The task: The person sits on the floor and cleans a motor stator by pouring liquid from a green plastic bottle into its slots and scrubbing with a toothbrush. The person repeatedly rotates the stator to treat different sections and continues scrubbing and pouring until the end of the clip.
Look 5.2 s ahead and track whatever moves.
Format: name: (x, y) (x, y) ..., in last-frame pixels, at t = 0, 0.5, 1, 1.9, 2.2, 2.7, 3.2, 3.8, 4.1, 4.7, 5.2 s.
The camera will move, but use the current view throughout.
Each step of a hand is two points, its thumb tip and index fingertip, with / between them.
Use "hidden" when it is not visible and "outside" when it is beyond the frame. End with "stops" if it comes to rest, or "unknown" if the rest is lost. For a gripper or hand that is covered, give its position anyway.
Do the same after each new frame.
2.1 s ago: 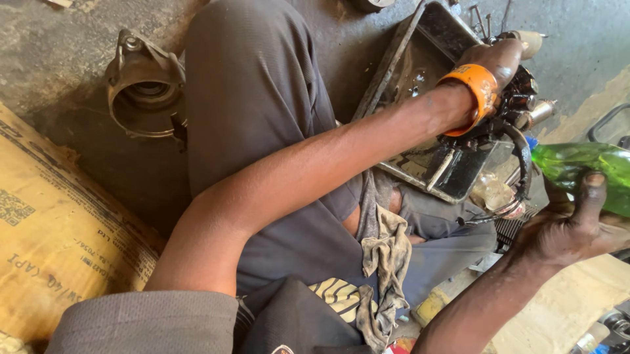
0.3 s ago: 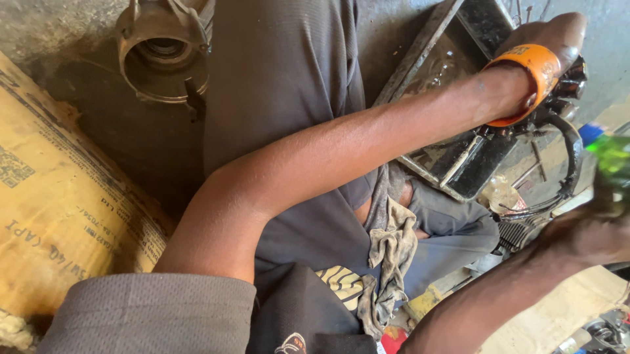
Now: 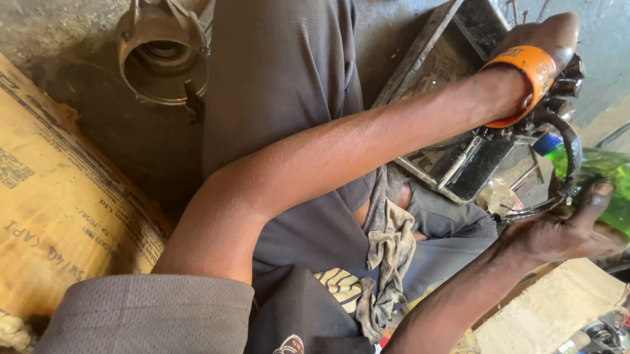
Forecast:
ring-shaped motor stator with cable: (553, 81) (543, 89) (511, 98) (506, 103) (510, 102) (507, 107) (502, 107) (503, 110) stops
green plastic bottle with blue cap: (598, 182) outside outside outside outside outside outside outside outside outside outside
left hand: (563, 32)/(562, 64) (562, 61)/(548, 84) (541, 126)/(527, 96) (531, 133)/(530, 109) (527, 141)/(536, 115) (518, 148)/(529, 122) (506, 150)/(516, 129) (503, 156)/(514, 131) (502, 159)/(510, 137) (504, 160)/(512, 137) (504, 164)/(517, 136)
right hand: (609, 185)/(618, 191) outside outside outside outside outside outside outside outside outside outside

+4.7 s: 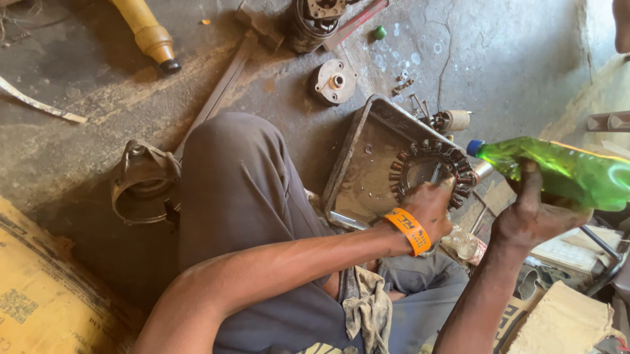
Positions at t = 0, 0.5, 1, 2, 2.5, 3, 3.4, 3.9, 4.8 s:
ring-shaped motor stator with cable: (432, 175) (433, 176) (436, 177) (441, 176) (443, 177) (445, 176) (444, 176) (443, 174) (443, 149)
green plastic bottle with blue cap: (556, 170) (547, 162) (541, 158) (531, 151) (526, 147) (524, 145) (511, 144) (539, 157) (550, 224)
left hand: (445, 216)/(445, 196) (446, 219)/(449, 195) (451, 219)/(453, 195) (454, 221)/(459, 193) (455, 219)/(460, 192) (461, 224)/(463, 192) (462, 228)/(466, 199) (466, 214)/(463, 190) (438, 149)/(439, 153)
right hand: (530, 160)/(566, 154) (519, 154)/(557, 149) (514, 148)/(552, 140) (503, 146)/(543, 137) (495, 144)/(528, 134) (492, 145)/(524, 137) (480, 147)/(512, 136) (525, 160)/(555, 143) (526, 220)/(571, 210)

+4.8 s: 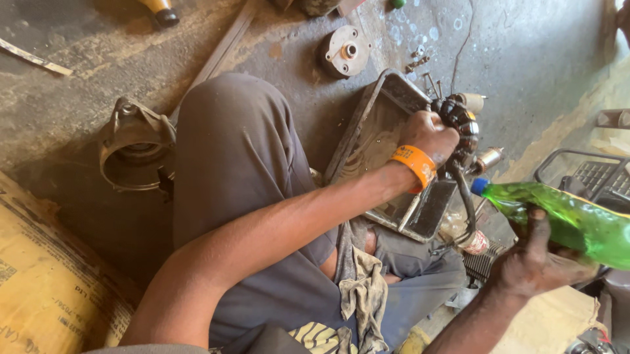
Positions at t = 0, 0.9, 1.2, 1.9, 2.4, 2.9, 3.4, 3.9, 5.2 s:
ring-shaped motor stator with cable: (455, 133) (399, 140) (410, 143) (413, 151) (416, 159) (418, 162) (414, 161) (395, 155) (401, 169)
green plastic bottle with blue cap: (561, 216) (503, 209) (490, 232) (496, 214) (511, 197) (520, 194) (509, 206) (504, 221) (540, 229)
left hand: (449, 132)/(450, 137) (444, 131)/(428, 128) (417, 129)/(417, 126) (406, 133)/(414, 132) (410, 141)/(419, 139) (412, 146)/(420, 143) (414, 144)/(415, 140) (411, 141)/(407, 140) (400, 207)/(419, 179)
right hand: (537, 211)/(585, 203) (494, 209)/(506, 198) (475, 221)/(500, 221) (482, 206)/(507, 211) (496, 193)/(520, 200) (505, 189)/(528, 190) (496, 196)/(507, 193) (492, 223)/(522, 219) (522, 219)/(541, 218)

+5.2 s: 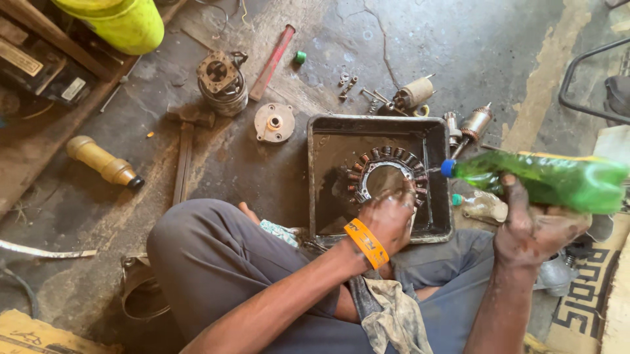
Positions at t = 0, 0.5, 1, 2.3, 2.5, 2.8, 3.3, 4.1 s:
ring-shaped motor stator with cable: (387, 181) (398, 178) (402, 179) (402, 189) (401, 190) (390, 186) (353, 179) (364, 182)
green plastic bottle with blue cap: (541, 180) (499, 157) (536, 162) (531, 185) (520, 192) (513, 174) (517, 171) (474, 176)
left hand: (406, 215)/(408, 181) (409, 233)/(422, 211) (411, 227)/(424, 194) (393, 232)/(417, 209) (394, 235)/(418, 210) (387, 233)/(409, 204) (349, 175)/(343, 160) (367, 207)/(357, 175)
right hand: (514, 179)/(538, 167) (476, 160)/(503, 145) (507, 156)/(559, 143) (510, 185)/(554, 170) (515, 193)/(545, 181) (514, 186)/(506, 177) (500, 181)/(509, 171) (465, 178)/(472, 177)

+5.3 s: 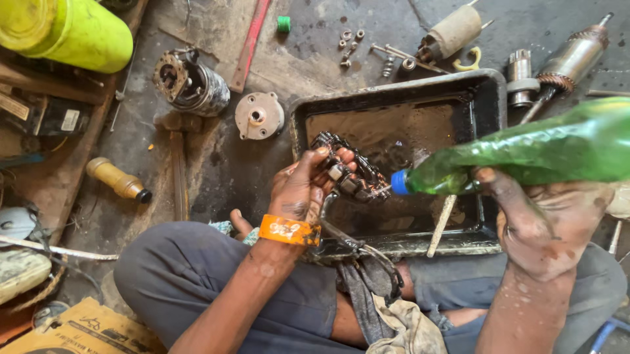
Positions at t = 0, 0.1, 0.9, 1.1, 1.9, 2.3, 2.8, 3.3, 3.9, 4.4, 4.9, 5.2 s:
ring-shaped motor stator with cable: (350, 168) (349, 168) (352, 144) (352, 143) (354, 139) (352, 135) (349, 136) (383, 154) (384, 157) (394, 169) (388, 163) (400, 182)
green plastic bottle with blue cap: (527, 155) (520, 155) (482, 157) (479, 159) (565, 181) (584, 183) (582, 195) (554, 154) (553, 142) (595, 136) (590, 151) (596, 163)
left hand: (319, 149)/(334, 150) (322, 148)/(334, 149) (359, 151)/(348, 128) (361, 146)/(348, 126) (358, 125)/(350, 118) (351, 120)/(345, 116) (342, 118)/(342, 114) (369, 153)/(377, 134) (372, 161)/(380, 142) (366, 178)/(381, 150) (352, 179)/(371, 149) (358, 205)/(383, 158)
right hand: (491, 176)/(520, 165) (501, 179)/(530, 156) (447, 173)/(471, 156) (448, 178)/(477, 152) (562, 193)/(559, 183) (589, 195)/(588, 184) (589, 206)/(603, 190) (540, 167)/(572, 146) (515, 151)/(596, 127) (545, 139)/(590, 126) (562, 154)/(606, 148) (559, 159)/(617, 154)

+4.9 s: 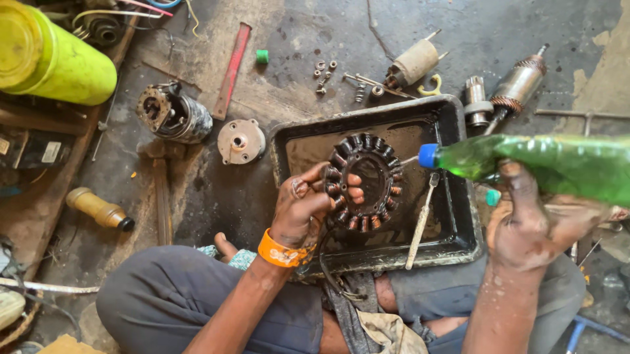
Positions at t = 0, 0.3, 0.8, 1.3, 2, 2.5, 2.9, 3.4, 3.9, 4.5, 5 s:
ring-shaped motor stator with cable: (363, 183) (375, 201) (368, 193) (382, 199) (395, 213) (414, 212) (408, 210) (397, 206) (363, 192) (357, 191) (321, 176)
green plastic bottle with blue cap: (537, 165) (544, 176) (527, 186) (521, 193) (585, 185) (573, 175) (571, 170) (570, 182) (521, 167) (488, 193) (478, 131)
left hand: (330, 200)/(347, 170) (336, 224)/(358, 178) (334, 223)/(354, 174) (371, 249)/(376, 186) (432, 307)/(415, 227) (451, 322)/(436, 257) (445, 319)/(435, 252) (426, 280)/(421, 236) (352, 198)/(359, 174) (330, 188)/(342, 175) (323, 172)/(317, 151)
right hand: (513, 169)/(549, 163) (513, 173)/(560, 167) (517, 185)/(562, 169) (518, 196)/(557, 183) (584, 224)/outside (576, 206)/(624, 182) (566, 207)/(614, 181) (582, 214)/outside (523, 187)/(568, 155) (504, 195)/(532, 156) (470, 139)/(469, 117)

